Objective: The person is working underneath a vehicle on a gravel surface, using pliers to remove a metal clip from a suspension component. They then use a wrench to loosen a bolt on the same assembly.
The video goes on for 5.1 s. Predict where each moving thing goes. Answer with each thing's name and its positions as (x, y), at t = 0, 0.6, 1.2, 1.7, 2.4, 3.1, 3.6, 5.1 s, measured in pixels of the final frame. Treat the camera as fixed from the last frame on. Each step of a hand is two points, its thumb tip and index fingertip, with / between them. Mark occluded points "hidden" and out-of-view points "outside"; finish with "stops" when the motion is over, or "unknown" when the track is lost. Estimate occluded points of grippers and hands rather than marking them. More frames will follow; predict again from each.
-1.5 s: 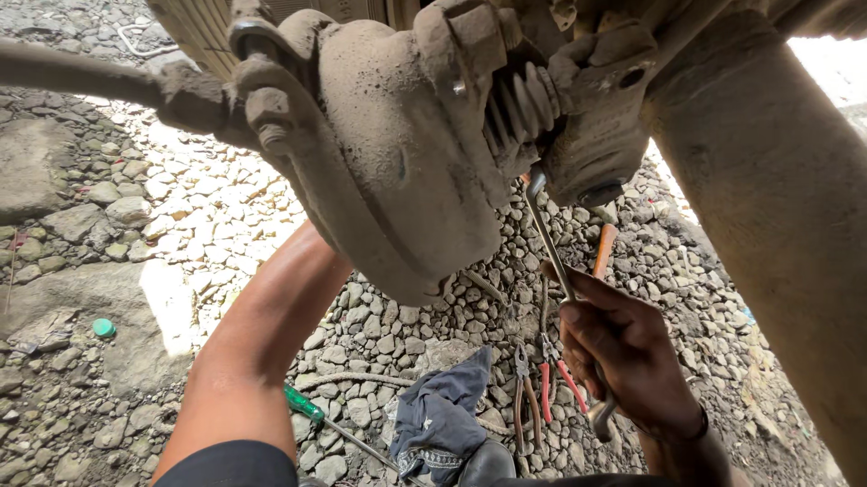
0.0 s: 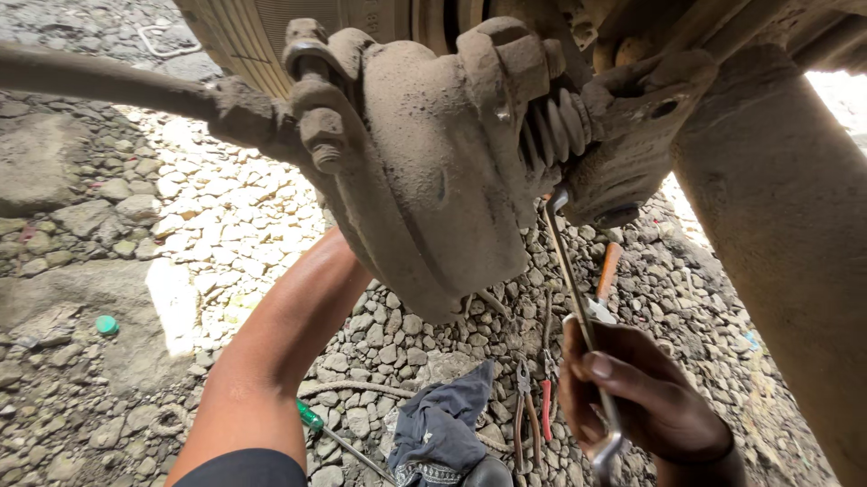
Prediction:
silver offset ring wrench: (584, 329) (570, 321) (583, 314) (546, 233) (541, 208) (584, 322) (587, 332) (473, 353)
right hand: (592, 357)/(575, 370) (581, 289)/(549, 307) (575, 312)/(544, 305) (527, 252)/(526, 265) (492, 188)/(489, 176) (588, 389)/(557, 366) (590, 388)/(566, 377) (481, 352)/(493, 361)

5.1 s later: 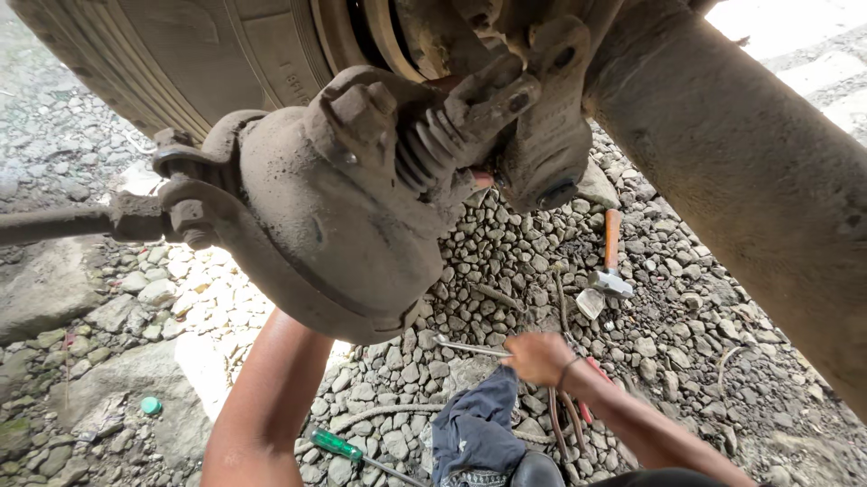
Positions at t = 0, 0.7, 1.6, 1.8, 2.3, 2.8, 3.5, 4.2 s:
silver offset ring wrench: (488, 352) (499, 369) stops
dusty metal brake slack adjuster arm: (551, 119) (548, 118) (541, 121) (543, 121) (544, 132) (554, 128) (544, 129) (534, 138)
right hand: (497, 349)/(512, 355) (576, 66)/(569, 104) (578, 74)/(580, 115) (576, 81)/(582, 125) (587, 95)/(586, 137) (598, 84)/(598, 139) (597, 146)/(574, 170) (594, 158)/(566, 129)

